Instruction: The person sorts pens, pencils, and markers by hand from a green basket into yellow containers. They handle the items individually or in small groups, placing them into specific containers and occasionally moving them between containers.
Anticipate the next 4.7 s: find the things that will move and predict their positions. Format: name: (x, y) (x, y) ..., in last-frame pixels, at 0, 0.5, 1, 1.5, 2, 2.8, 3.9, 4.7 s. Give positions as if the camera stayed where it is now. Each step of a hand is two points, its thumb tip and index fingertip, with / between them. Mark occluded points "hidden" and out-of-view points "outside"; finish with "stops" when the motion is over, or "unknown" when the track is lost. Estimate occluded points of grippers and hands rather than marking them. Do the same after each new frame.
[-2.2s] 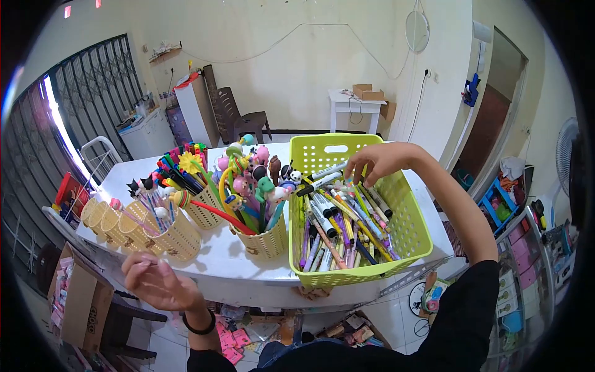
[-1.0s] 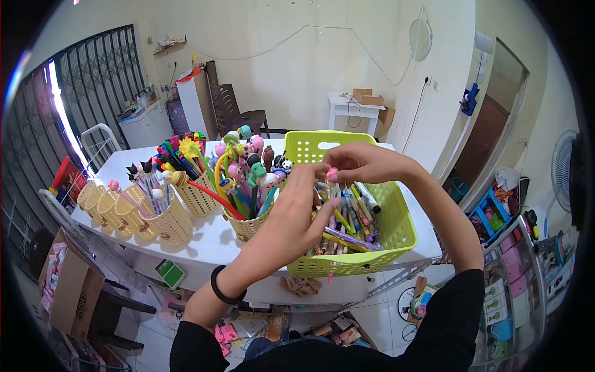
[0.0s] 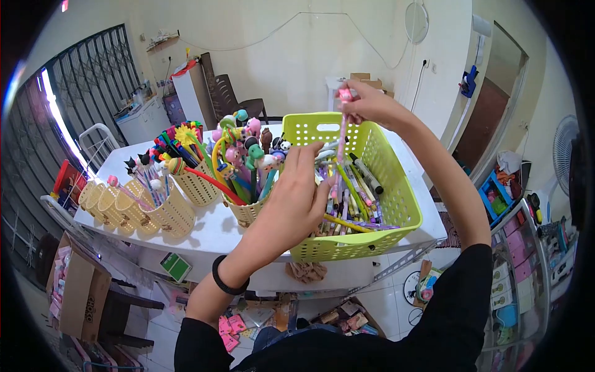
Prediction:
pink pen with pink topper: (342, 135) (157, 150) (124, 181) (138, 177) (138, 177) hidden hidden hidden
pink pen with black-and-white character topper: hidden hidden hidden (379, 148) (297, 120) (127, 183) (156, 202) (156, 202)
left hand: (326, 178)/(323, 146) (161, 154)/(178, 138) (130, 187)/(132, 186) (129, 185)/(113, 177) (299, 121)/(312, 115) (130, 180)/(129, 184) (106, 215)/(92, 210) (339, 162)/(331, 122)
right hand: (340, 109)/(336, 100) (343, 144)/(330, 117) (371, 196)/(354, 162) (402, 146)/(395, 143) (385, 169)/(364, 141) (355, 169)/(342, 148) (334, 170)/(338, 167) (348, 110)/(341, 92)

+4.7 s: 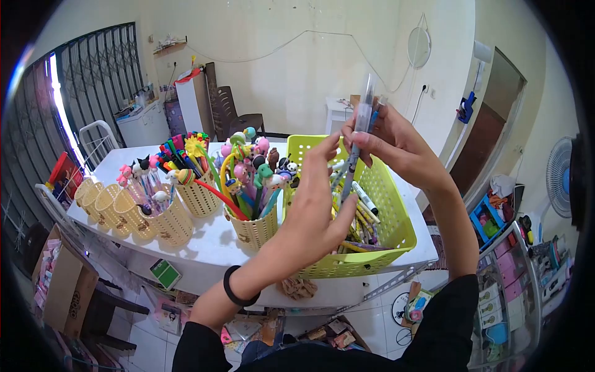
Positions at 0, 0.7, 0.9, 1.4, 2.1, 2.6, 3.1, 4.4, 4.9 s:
bunch of clear gray and blue pens: (358, 139) (292, 168) (214, 211) (209, 232) (224, 201) (362, 157) (309, 129) hidden (120, 199)
slim white pen: hidden hidden hidden hidden (340, 183) (354, 129) hidden hidden hidden
left hand: (345, 186)/(341, 149) (328, 176)/(335, 184) (195, 178)/(222, 189) (156, 203)/(181, 216) (218, 166)/(237, 190) (391, 162)/(385, 169) (328, 109)/(330, 123) (112, 167)/(109, 165) (77, 248)/(72, 220)
right hand: (357, 139)/(351, 121) (339, 124)/(317, 128) (334, 192)/(324, 181) (330, 193)/(312, 177) (359, 171)/(353, 164) (392, 153)/(390, 139) (356, 181)/(349, 160) (183, 290)/(182, 282) (369, 250)/(371, 238)

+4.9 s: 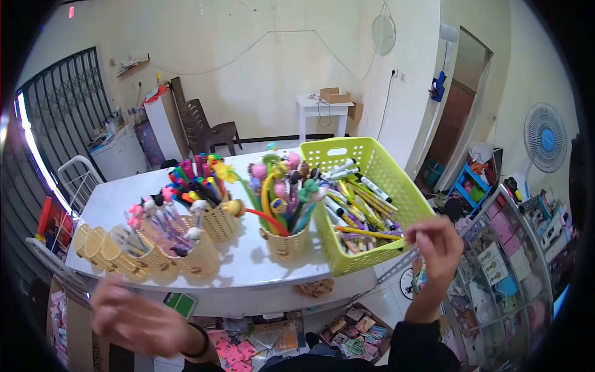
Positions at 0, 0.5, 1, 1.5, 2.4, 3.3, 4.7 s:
bunch of yellow and green pencils: hidden (354, 206) (339, 178) (365, 218) (326, 198) (334, 191) (360, 183)
left hand: (132, 329)/(111, 296) (358, 194)/(366, 176) (350, 211)/(362, 198) (352, 215)/(353, 209) (287, 180)/(310, 183) (338, 161)/(343, 178) (376, 164)/(377, 169)
right hand: (416, 235)/(414, 225) (361, 208)/(358, 196) (340, 176)/(342, 173) (377, 220)/(375, 219) (359, 217)/(355, 202) (388, 221)/(378, 210) (400, 232)/(391, 212)

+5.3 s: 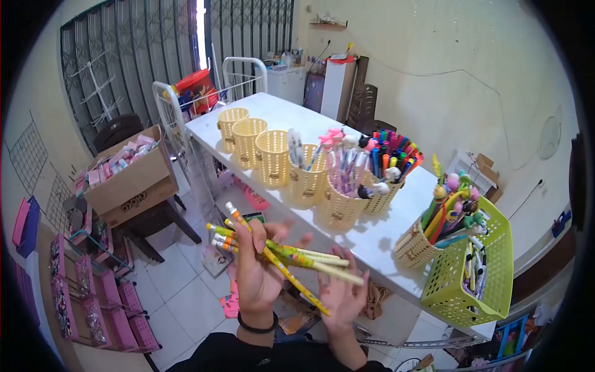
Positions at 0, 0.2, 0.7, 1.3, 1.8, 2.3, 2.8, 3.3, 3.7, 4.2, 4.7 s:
bunch of yellow and green pencils: (274, 253) (253, 241) (191, 138) (262, 117) (271, 137) stops
bunch of white markers with black caps: hidden hidden hidden hidden hidden (485, 234) (461, 236) (463, 238) (480, 232) (503, 222) (527, 210)
left hand: (233, 224)/(260, 246) (225, 213)/(248, 232) (197, 117)/(207, 140) (276, 88)/(274, 102) (265, 88)/(263, 88) (360, 240)/(378, 225) (456, 264)/(465, 245) (456, 264)/(465, 249) (457, 264)/(466, 251) (457, 265)/(465, 254) (488, 271)/(495, 259)
right hand: (370, 275)/(350, 254) (340, 263)/(317, 245) (284, 248)/(279, 241) (324, 272)/(324, 268) (408, 316)/(410, 312) (489, 245)/(489, 239) (452, 258)/(456, 244) (459, 241)/(464, 249) (464, 246)/(464, 242) (455, 257)/(455, 250) (516, 247)/(524, 225)

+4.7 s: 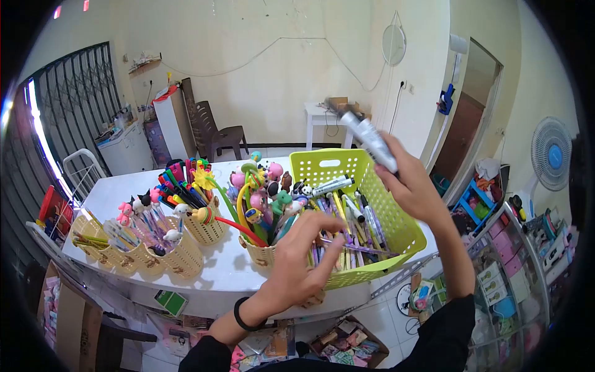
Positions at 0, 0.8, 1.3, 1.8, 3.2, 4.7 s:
bunch of white markers with black caps: (363, 135) (139, 306) (134, 302) (142, 313) (147, 314) (203, 339)
bunch of white markers with black caps: hidden hidden (340, 169) (340, 190) (360, 193) (198, 299)
left hand: (336, 243)/(337, 225) (107, 300)/(120, 305) (110, 291)/(129, 309) (116, 301)/(135, 318) (122, 302)/(140, 320) (185, 332)/(192, 328)
right hand: (374, 182)/(370, 152) (351, 207)/(353, 206) (346, 184)/(341, 175) (344, 199)/(341, 191) (367, 206)/(369, 207) (177, 312)/(176, 307)

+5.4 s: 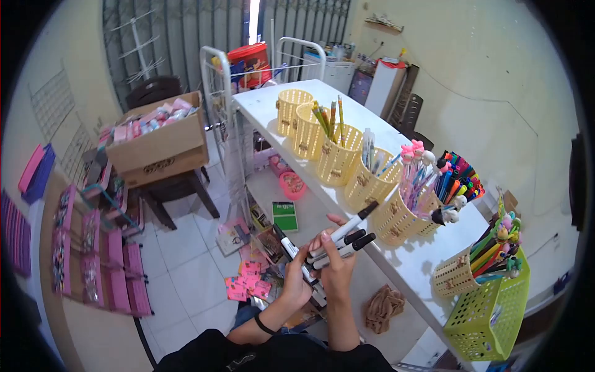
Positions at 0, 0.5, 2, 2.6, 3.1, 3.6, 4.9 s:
bunch of white markers with black caps: (299, 265) (226, 189) (317, 80) (313, 107) (313, 107) (313, 107) hidden
bunch of white markers with black caps: (342, 239) (287, 75) (317, 115) (317, 115) (317, 115) (317, 115) hidden
left hand: (305, 245)/(312, 244) (220, 164)/(225, 173) (333, 73)/(326, 72) (279, 69)/(274, 58) (493, 317)/(504, 310) (481, 330)/(491, 319) (509, 302)/(517, 290)
right hand: (323, 235)/(329, 223) (285, 74)/(289, 71) (354, 157)/(355, 125) unknown

